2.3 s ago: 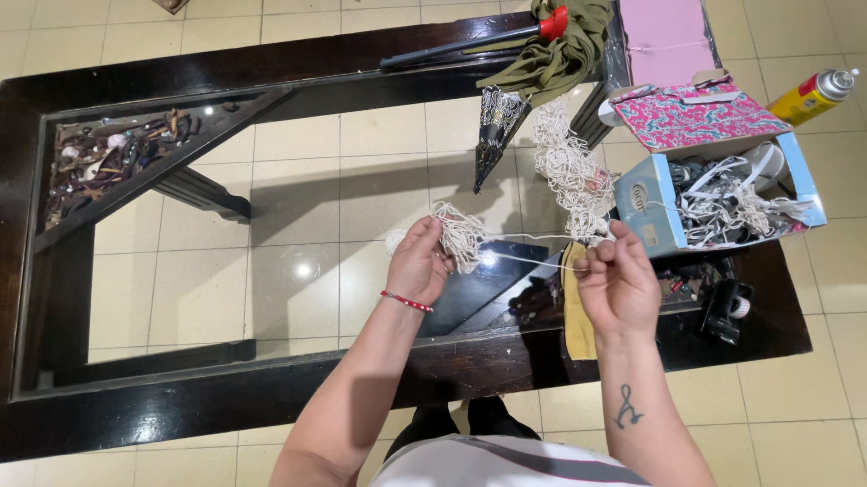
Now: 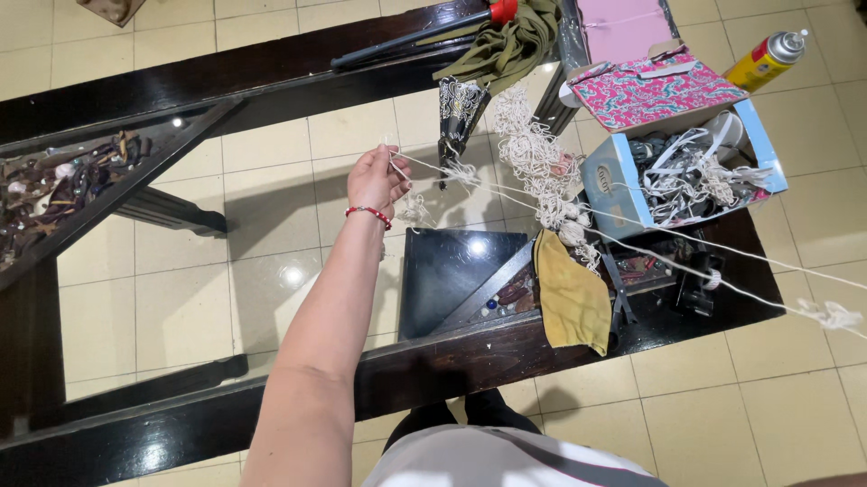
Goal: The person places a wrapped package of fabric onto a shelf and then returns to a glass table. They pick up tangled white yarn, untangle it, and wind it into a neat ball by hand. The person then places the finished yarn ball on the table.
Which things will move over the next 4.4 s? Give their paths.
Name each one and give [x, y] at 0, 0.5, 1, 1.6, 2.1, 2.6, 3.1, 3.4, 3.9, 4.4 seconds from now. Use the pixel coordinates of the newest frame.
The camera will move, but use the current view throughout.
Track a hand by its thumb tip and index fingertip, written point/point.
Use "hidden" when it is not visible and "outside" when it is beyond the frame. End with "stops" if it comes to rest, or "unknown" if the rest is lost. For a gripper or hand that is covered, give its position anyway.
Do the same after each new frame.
small tangle of white yarn: [454, 179] [460, 205] [502, 195] [466, 231] [457, 227] [457, 233] [454, 230] [456, 229] [459, 227] [457, 222]
left hand: [382, 146]/[393, 150] [403, 131]/[415, 136] [467, 119]/[472, 129] [542, 319]/[552, 300] [515, 299]/[495, 248] [462, 273]/[493, 279] [451, 255]/[488, 249] [459, 255]/[493, 248] [454, 254]/[495, 245] [454, 244]/[484, 225]

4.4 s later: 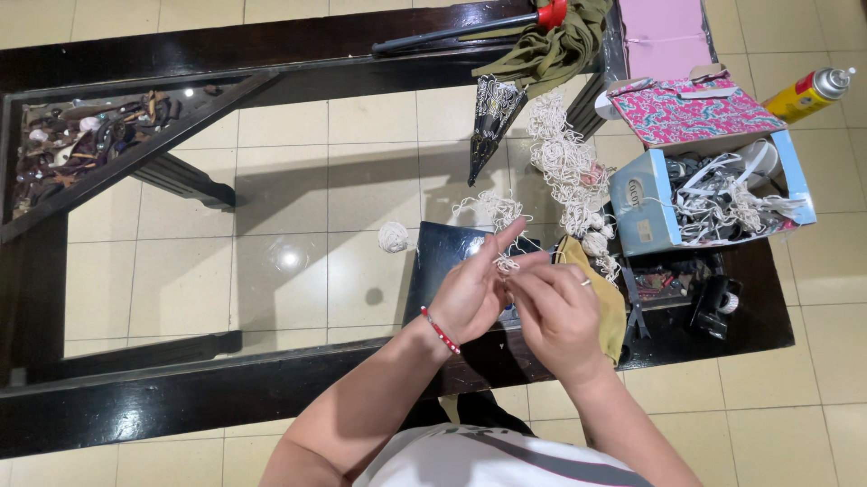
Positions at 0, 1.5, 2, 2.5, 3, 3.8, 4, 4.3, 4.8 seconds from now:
white yarn ball: [393, 238] [393, 238] [393, 238] [393, 238] [393, 238] [435, 250] [445, 253] [461, 257] [447, 251]
left hand: [489, 237]/[519, 222] [501, 250]/[537, 241] [483, 250]/[516, 240] [494, 250]/[528, 253] [469, 386]/[449, 389] [414, 248]/[421, 237] [418, 242]/[419, 243] [424, 243]/[424, 240] [397, 237]/[403, 233]
right hand: [511, 280]/[507, 275] [547, 267]/[546, 265] [607, 252]/[608, 257] [694, 243]/[691, 252] [854, 260]/[839, 259] [514, 285]/[509, 285] [511, 283]/[505, 284] [495, 276]/[491, 274] [478, 265]/[472, 262]

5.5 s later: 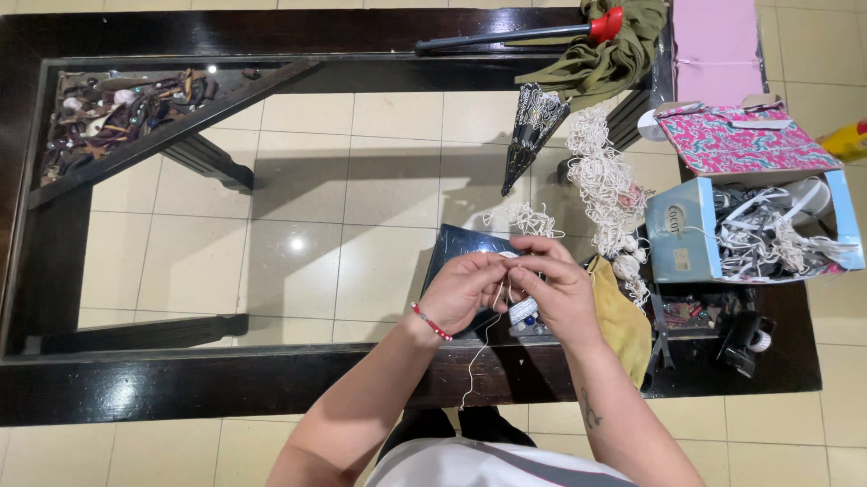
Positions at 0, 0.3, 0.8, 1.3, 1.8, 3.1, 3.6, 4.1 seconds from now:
left hand: [508, 266]/[516, 266] [521, 271]/[527, 272] [528, 285]/[537, 283] [538, 268]/[545, 270] [541, 269]/[545, 267] [537, 273]/[541, 269] [537, 271]/[547, 264] [546, 281]/[549, 275]
right hand: [510, 271]/[508, 260] [526, 268]/[525, 254] [535, 283]/[532, 271] [560, 272]/[566, 249] [555, 270]/[555, 267] [545, 268]/[551, 274] [547, 271]/[550, 273] [554, 272]/[554, 273]

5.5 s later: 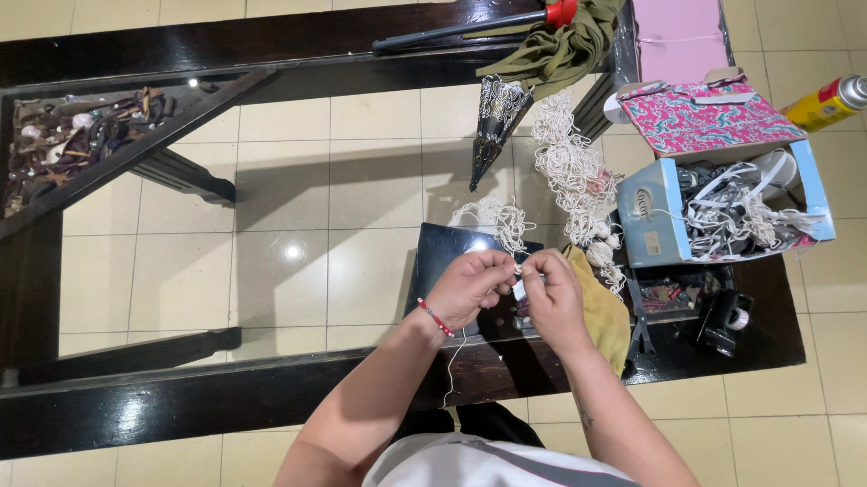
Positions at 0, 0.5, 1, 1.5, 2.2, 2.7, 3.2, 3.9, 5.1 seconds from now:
white yarn ball: hidden hidden hidden [479, 262] [482, 262] [447, 221] [459, 248] [504, 296] [485, 295]
small tangle of white yarn: [505, 226] [507, 225] [507, 225] [507, 225] [505, 223] [502, 229] [500, 220] [500, 233] [493, 241]
left hand: [512, 267]/[515, 269] [513, 263]/[515, 263] [515, 264]/[517, 257] [512, 297]/[518, 293] [488, 273]/[478, 247] [440, 220]/[448, 198] [459, 266]/[456, 210] [494, 318]/[508, 265] [481, 316]/[489, 257]
right hand: [528, 265]/[525, 272] [524, 271]/[522, 263] [537, 258]/[533, 263] [522, 298]/[516, 298] [577, 300]/[568, 299] [515, 265]/[518, 222] [492, 243]/[478, 235] [513, 258]/[506, 270] [497, 271]/[496, 284]

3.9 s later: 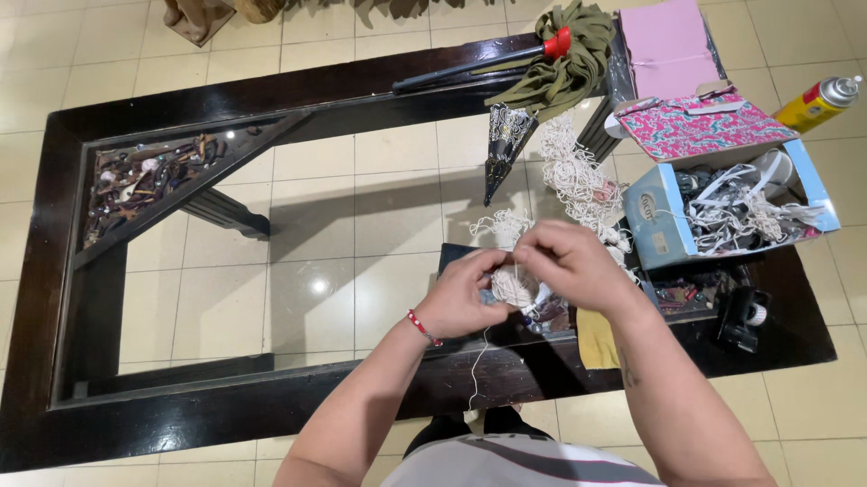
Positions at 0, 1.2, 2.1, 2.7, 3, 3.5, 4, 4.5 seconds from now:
white yarn ball: [513, 284] [495, 278] [461, 244] [447, 230] [481, 277] [466, 281] [435, 262] [333, 250]
small tangle of white yarn: [505, 227] [497, 225] [515, 230] [511, 230] [518, 274] [500, 279] [515, 250] [447, 255]
left hand: [506, 307]/[516, 258] [493, 300]/[497, 248] [464, 271]/[463, 218] [454, 258]/[441, 214] [469, 303]/[468, 241] [458, 301]/[462, 260] [420, 271]/[442, 240] [310, 266]/[348, 209]
right hand: [518, 248]/[513, 259] [502, 253]/[502, 266] [477, 294]/[480, 301] [467, 281]/[469, 293] [483, 225]/[475, 235] [477, 250]/[470, 256] [451, 290]/[466, 256] [482, 248]/[484, 251]

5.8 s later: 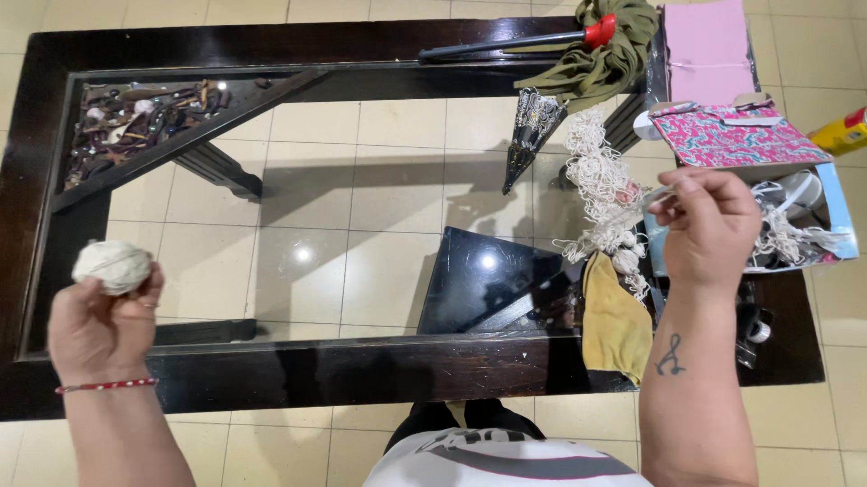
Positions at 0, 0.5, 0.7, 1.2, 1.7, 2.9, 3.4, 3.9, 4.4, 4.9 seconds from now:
white yarn ball: [112, 268] [443, 291] [442, 257] [368, 247] stops
small tangle of white yarn: [599, 239] [552, 241] stops
short strand of white yarn: hidden hidden hidden hidden hidden hidden hidden hidden [509, 184] [475, 204]
left hand: [97, 278]/[112, 250] [420, 298]/[446, 266] [425, 264]/[444, 239] [378, 266]/[359, 239] [382, 285]/[358, 246] [507, 307]/[504, 314] [471, 282]/[479, 275] [467, 300]/[477, 295] [478, 311]/[483, 316] [482, 321]/[483, 311]
right hand: [683, 181]/[683, 188] [532, 266]/[483, 234] [480, 306]/[455, 307] [485, 325]/[485, 324] [545, 278]/[547, 273] [797, 142]/[820, 142] [551, 294]/[546, 270] [630, 184]/[632, 162] [574, 140]/[568, 111] [549, 253]/[554, 251]

